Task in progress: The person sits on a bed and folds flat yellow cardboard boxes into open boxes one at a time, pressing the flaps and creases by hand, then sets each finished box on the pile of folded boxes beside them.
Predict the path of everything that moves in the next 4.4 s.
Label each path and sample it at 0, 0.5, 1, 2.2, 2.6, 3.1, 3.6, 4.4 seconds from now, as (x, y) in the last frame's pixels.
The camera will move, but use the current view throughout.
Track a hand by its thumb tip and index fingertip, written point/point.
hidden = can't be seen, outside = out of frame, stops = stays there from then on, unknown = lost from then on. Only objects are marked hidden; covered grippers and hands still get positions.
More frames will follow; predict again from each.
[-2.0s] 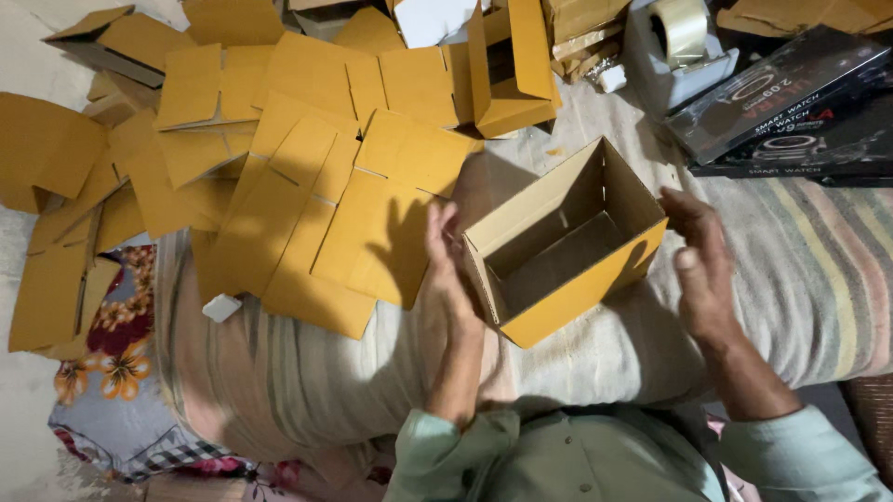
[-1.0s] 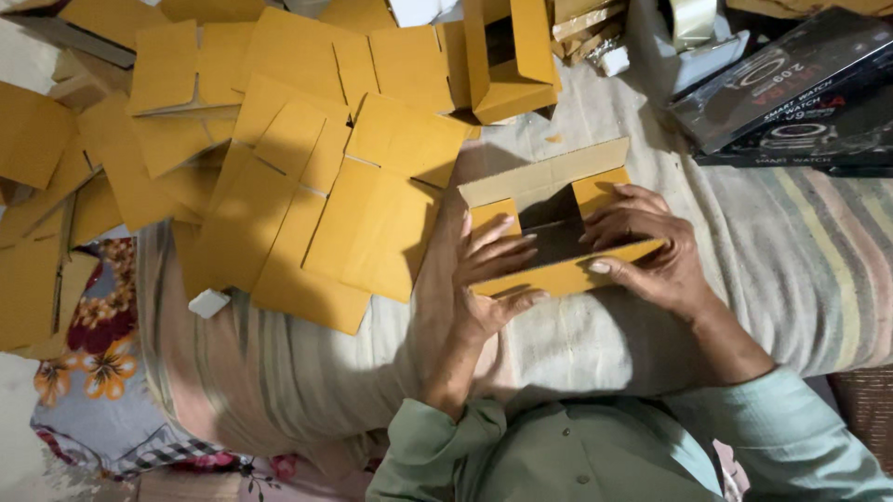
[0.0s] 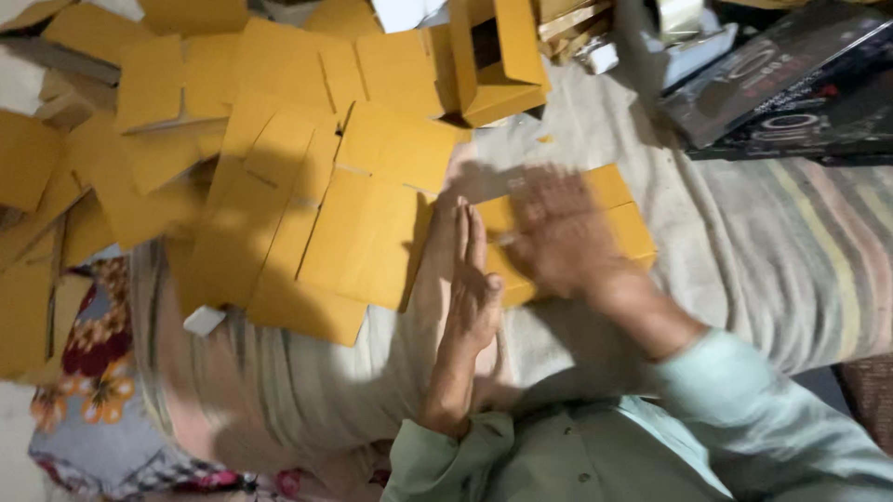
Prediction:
yellow cardboard box: (561, 234) (555, 240) (550, 237) (549, 237) (553, 243) (560, 247) (546, 251) (559, 251)
left hand: (495, 277)/(468, 210) (522, 263)/(479, 215) (581, 213)/(561, 172) (513, 206)/(509, 202) (515, 208)/(503, 212) (517, 208)/(505, 215) (508, 212)/(496, 219) (552, 331)/(532, 235)
right hand: (507, 239)/(518, 185) (584, 208)/(603, 155) (615, 205)/(629, 165) (518, 207)/(530, 192) (557, 197)/(580, 187) (592, 198)/(609, 185) (537, 222)/(554, 204) (544, 326)/(545, 223)

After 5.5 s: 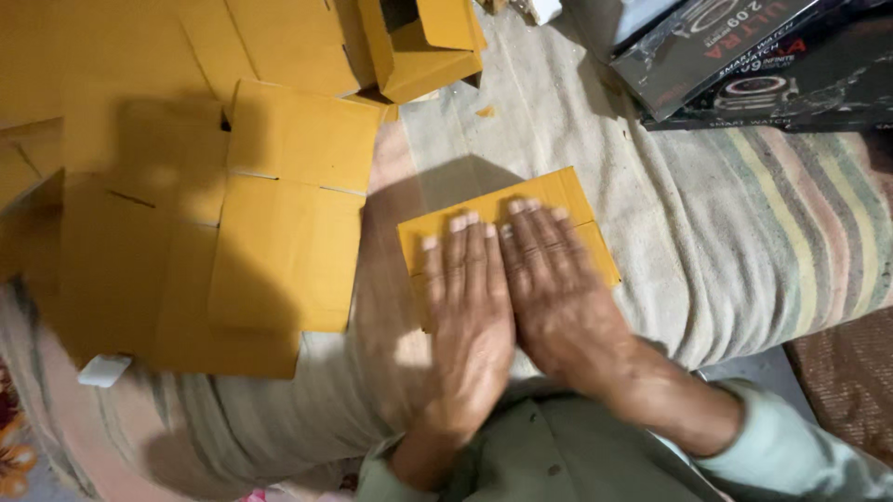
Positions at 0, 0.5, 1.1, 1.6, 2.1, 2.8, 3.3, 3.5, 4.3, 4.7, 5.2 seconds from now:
yellow cardboard box: (508, 251) (501, 244) (516, 239) (518, 247) (518, 280) (517, 276) (495, 253) (502, 249) (506, 246) stops
left hand: (488, 297)/(470, 226) (478, 259)/(442, 222) (498, 219)/(466, 183) (501, 228)/(469, 188) (507, 268)/(472, 221) (507, 262)/(472, 212) (443, 225)/(431, 203) (428, 219)/(409, 210) (515, 219)/(493, 183) (468, 214)/(445, 196) (453, 217)/(429, 206)
right hand: (515, 302)/(524, 214) (534, 303)/(543, 217) (543, 141)/(565, 71) (567, 165)/(549, 162) (586, 102)/(594, 89) (685, 117)/(654, 113) (505, 233)/(496, 187) (512, 221)/(495, 181) (525, 218)/(524, 178) (535, 199)/(538, 175) (541, 200)/(565, 171)

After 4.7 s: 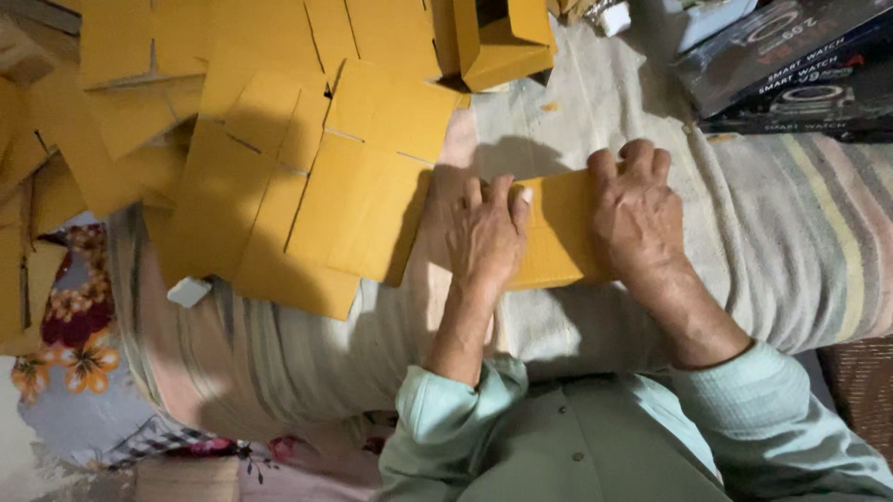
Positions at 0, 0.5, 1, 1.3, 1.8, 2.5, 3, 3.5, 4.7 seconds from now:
left hand: (526, 197)/(506, 182) (513, 198)/(489, 190) (536, 188)/(518, 185) (530, 182)/(522, 178) (561, 305)/(540, 218) (546, 287)/(523, 206) (531, 282)/(512, 213) (517, 216)/(485, 182) (517, 194)/(509, 185)
right hand: (591, 187)/(596, 166) (596, 190)/(621, 166) (559, 196)/(595, 186) (567, 184)/(579, 175) (560, 216)/(563, 179) (587, 265)/(566, 203) (587, 270)/(582, 200) (596, 184)/(610, 154) (557, 189)/(569, 180)

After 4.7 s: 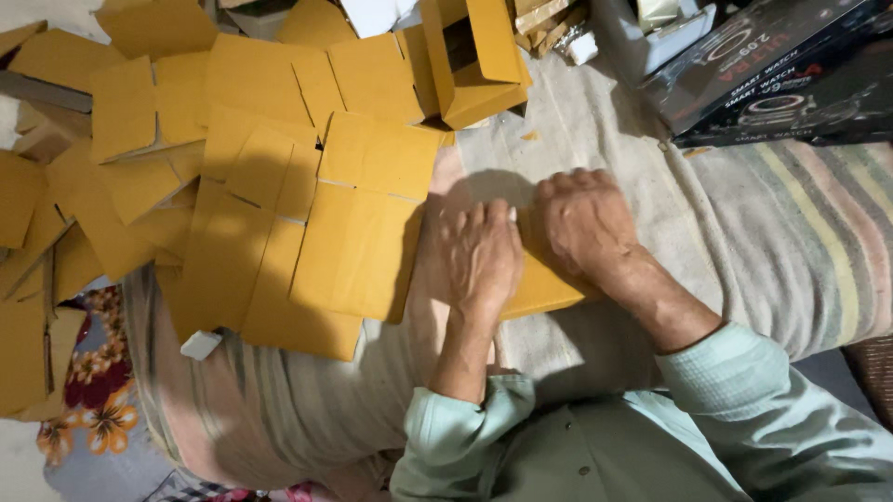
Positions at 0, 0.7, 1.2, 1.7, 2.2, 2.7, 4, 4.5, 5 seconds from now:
yellow cardboard box: (544, 254) (544, 250) (535, 255) (546, 254) (549, 260) (536, 181) (545, 247) (546, 245) (550, 251)
left hand: (505, 223)/(497, 214) (505, 225)/(495, 220) (495, 223)/(479, 222) (513, 233)/(491, 200) (501, 260)/(449, 232) (508, 265)/(437, 210) (496, 270)/(479, 208) (505, 274)/(486, 257) (507, 267)/(472, 229)
right hand: (542, 216)/(553, 206) (528, 222)/(532, 204) (559, 205)/(579, 189) (553, 222)/(568, 173) (574, 244)/(632, 174) (602, 242)/(625, 134) (594, 287)/(582, 219) (596, 248)/(610, 193) (573, 253)/(614, 181)

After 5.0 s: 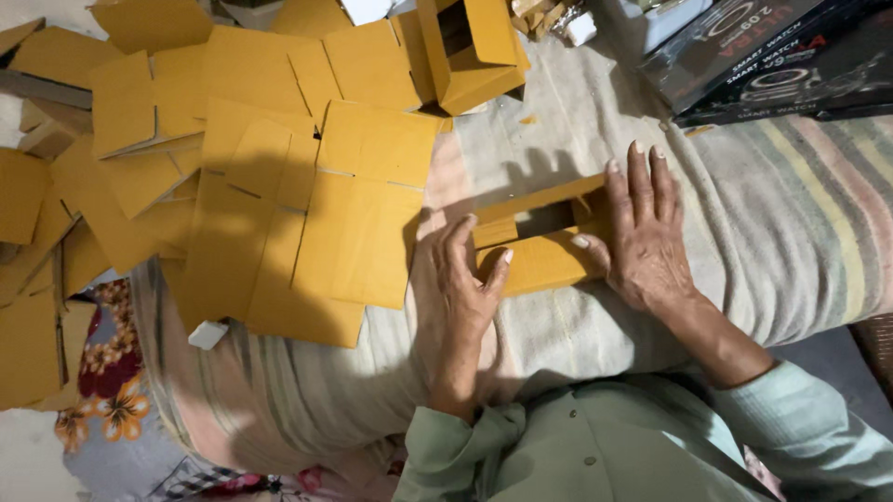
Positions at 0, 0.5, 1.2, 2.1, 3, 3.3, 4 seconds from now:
yellow cardboard box: (550, 236) (556, 233) (553, 236) (541, 240) (549, 237) (551, 231) (547, 254)
left hand: (507, 253)/(471, 215) (469, 291)/(447, 242) (561, 211)/(534, 179) (501, 210)/(487, 207) (502, 197)/(497, 204) (517, 192)/(514, 192) (501, 226)/(493, 222)
right hand: (573, 237)/(613, 163) (443, 263)/(450, 206) (567, 216)/(582, 161) (558, 194)/(577, 159) (563, 188)/(576, 178) (523, 203)/(533, 196) (566, 212)/(580, 196)

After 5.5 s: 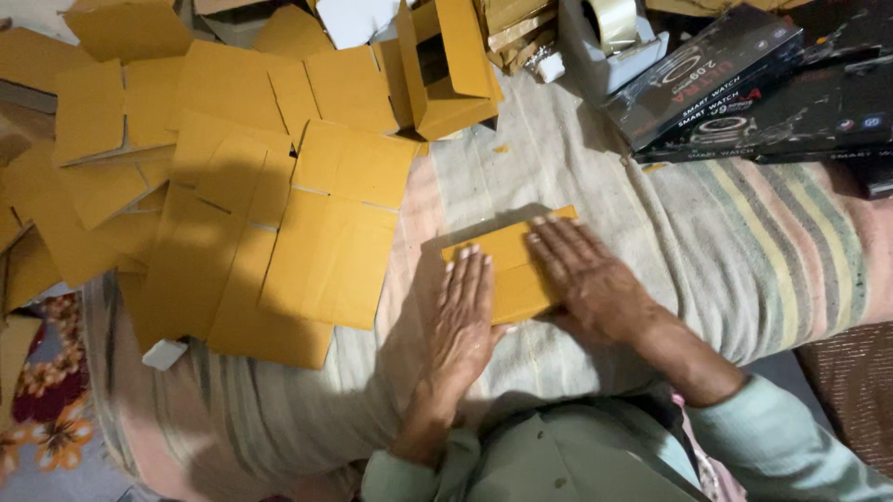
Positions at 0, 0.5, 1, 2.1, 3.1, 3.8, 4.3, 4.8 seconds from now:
left hand: (512, 327)/(485, 254) (516, 320)/(496, 252) (494, 241)/(488, 231) (496, 269)/(478, 234) (504, 310)/(487, 249) (496, 238)/(488, 221) (479, 230)/(472, 230) (483, 246)/(467, 229)
right hand: (540, 320)/(532, 233) (557, 313)/(545, 224) (497, 236)/(508, 226) (518, 253)/(533, 213) (514, 326)/(506, 239) (498, 239)/(502, 217) (504, 228)/(512, 224) (523, 226)/(545, 199)

